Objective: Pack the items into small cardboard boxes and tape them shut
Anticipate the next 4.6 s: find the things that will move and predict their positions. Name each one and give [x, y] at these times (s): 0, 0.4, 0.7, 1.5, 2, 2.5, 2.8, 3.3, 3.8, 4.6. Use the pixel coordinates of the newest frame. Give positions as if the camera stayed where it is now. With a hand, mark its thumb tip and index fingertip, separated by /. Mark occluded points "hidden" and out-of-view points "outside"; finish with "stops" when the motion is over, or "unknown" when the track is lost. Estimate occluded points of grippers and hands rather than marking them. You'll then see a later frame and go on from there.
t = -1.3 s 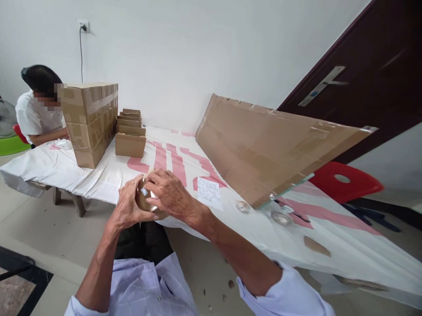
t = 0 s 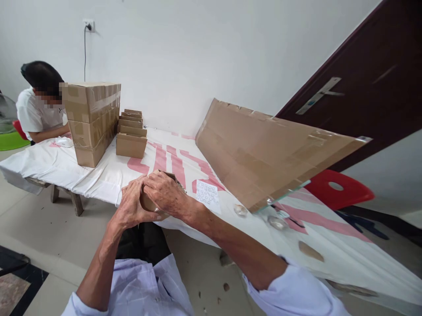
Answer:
small open cardboard box: [152, 199] [152, 200] [152, 200] [149, 192] [154, 191] [152, 192] [151, 192] [145, 193] [142, 197] [142, 203]
left hand: [160, 217]/[153, 180] [160, 217]/[153, 180] [160, 216]/[153, 179] [136, 198]/[129, 172] [141, 196]/[135, 170] unknown
right hand: [148, 195]/[141, 192] [149, 199]/[141, 193] [149, 192]/[145, 191] [233, 197]/[232, 203] [222, 198]/[221, 200] [220, 197]/[216, 198] [217, 198]/[213, 200] [231, 194]/[222, 191] [175, 197]/[171, 193] [172, 205]/[170, 199]

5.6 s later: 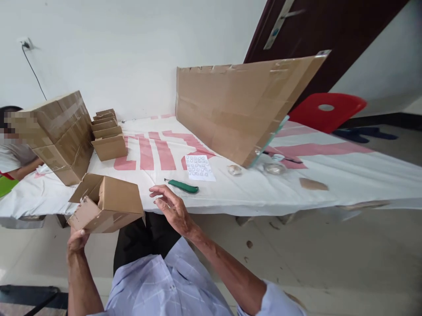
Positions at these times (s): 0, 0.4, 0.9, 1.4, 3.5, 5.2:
small open cardboard box: [107, 205] [113, 203] [132, 200] [133, 201] hidden [137, 198]
left hand: [83, 226]/[84, 205] [88, 224]/[86, 201] [119, 217]/[108, 190] [120, 217]/[108, 190] unknown
right hand: [155, 200]/[149, 193] [155, 200]/[150, 191] [151, 199]/[145, 185] [152, 194]/[148, 185] [200, 169]/[201, 170] [231, 165]/[238, 166]

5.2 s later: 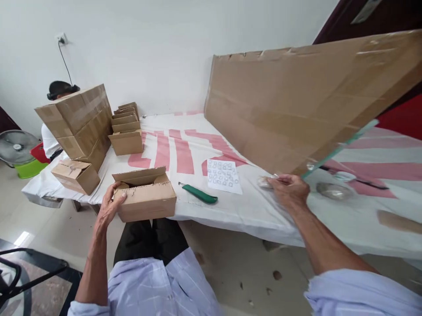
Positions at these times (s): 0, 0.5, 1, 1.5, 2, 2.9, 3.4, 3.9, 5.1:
small open cardboard box: [145, 197] [165, 192] [163, 194] [152, 198] [100, 202] [66, 215] [53, 217] [67, 217] [83, 211]
red snack packet: hidden hidden hidden hidden hidden [148, 202] [148, 202] hidden [141, 187]
left hand: [125, 193]/[122, 183] [124, 186]/[119, 178] [124, 187]/[119, 179] [128, 195]/[121, 181] [129, 207]/[121, 182] [128, 212]/[121, 183] [128, 214]/[122, 184] [132, 219]/[126, 186] [129, 207]/[123, 177]
right hand: [266, 175]/[276, 177] [272, 172]/[274, 168] unknown

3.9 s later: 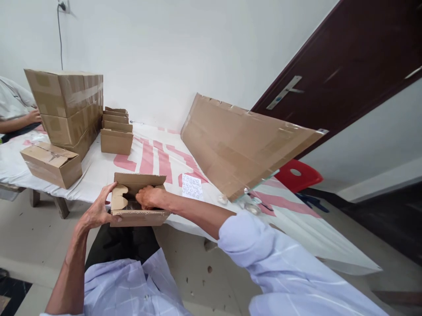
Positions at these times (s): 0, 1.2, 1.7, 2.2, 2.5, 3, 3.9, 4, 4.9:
small open cardboard box: [136, 202] [141, 198] [159, 167] stops
red snack packet: hidden [145, 186] [162, 176] [141, 194] [137, 188] [137, 193] [144, 201] stops
left hand: [121, 217]/[118, 183] [118, 206]/[115, 174] [117, 176]/[108, 161] [137, 195]/[132, 189] [130, 188]/[125, 187] [135, 199]/[132, 194] [131, 211]/[133, 211] [130, 210]/[132, 210] [135, 215]/[134, 216]

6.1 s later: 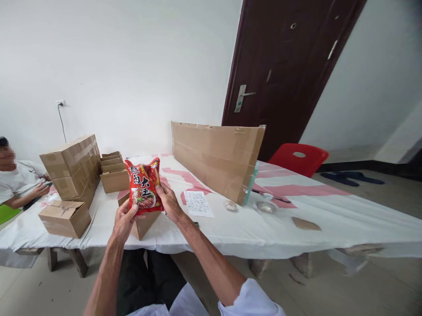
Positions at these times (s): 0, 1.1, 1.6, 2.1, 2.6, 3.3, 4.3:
small open cardboard box: [140, 221] [140, 221] [145, 214] [144, 217] [143, 216] [145, 215] [146, 221]
red snack packet: [144, 185] [136, 183] [106, 188] [111, 197] [122, 192] stops
left hand: [139, 204]/[140, 197] [133, 195]/[130, 188] [103, 197]/[100, 193] [105, 204]/[108, 199] [114, 190]/[115, 184] [125, 195]/[121, 188] [121, 191]/[116, 191]
right hand: [155, 184]/[148, 184] [148, 185]/[142, 185] [154, 203]/[152, 194] [153, 214]/[154, 210] [155, 217]/[154, 211] [155, 214]/[155, 209] [163, 224]/[154, 211]

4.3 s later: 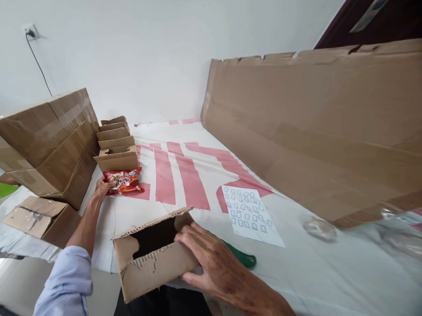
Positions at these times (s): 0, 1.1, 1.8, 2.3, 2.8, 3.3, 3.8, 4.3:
small open cardboard box: [156, 256] [112, 187] [113, 169] [110, 153] stops
green utility knife: [241, 256] [241, 256] [241, 256] [241, 256] [241, 256] [207, 235] [207, 241] [209, 244]
left hand: [119, 180]/[113, 179] [132, 204]/[133, 209] [122, 178]/[123, 186] [121, 165]/[118, 167] [129, 176]/[124, 167] [144, 228]/[141, 218] [154, 270]/[156, 262] [151, 280]/[155, 272]
right hand: [186, 264]/[172, 245] [124, 193]/[119, 174] [162, 238]/[155, 229] [160, 236]/[155, 230] [158, 232]/[156, 229] [207, 237]/[203, 228] [214, 247]/[209, 237] [215, 249]/[210, 240]

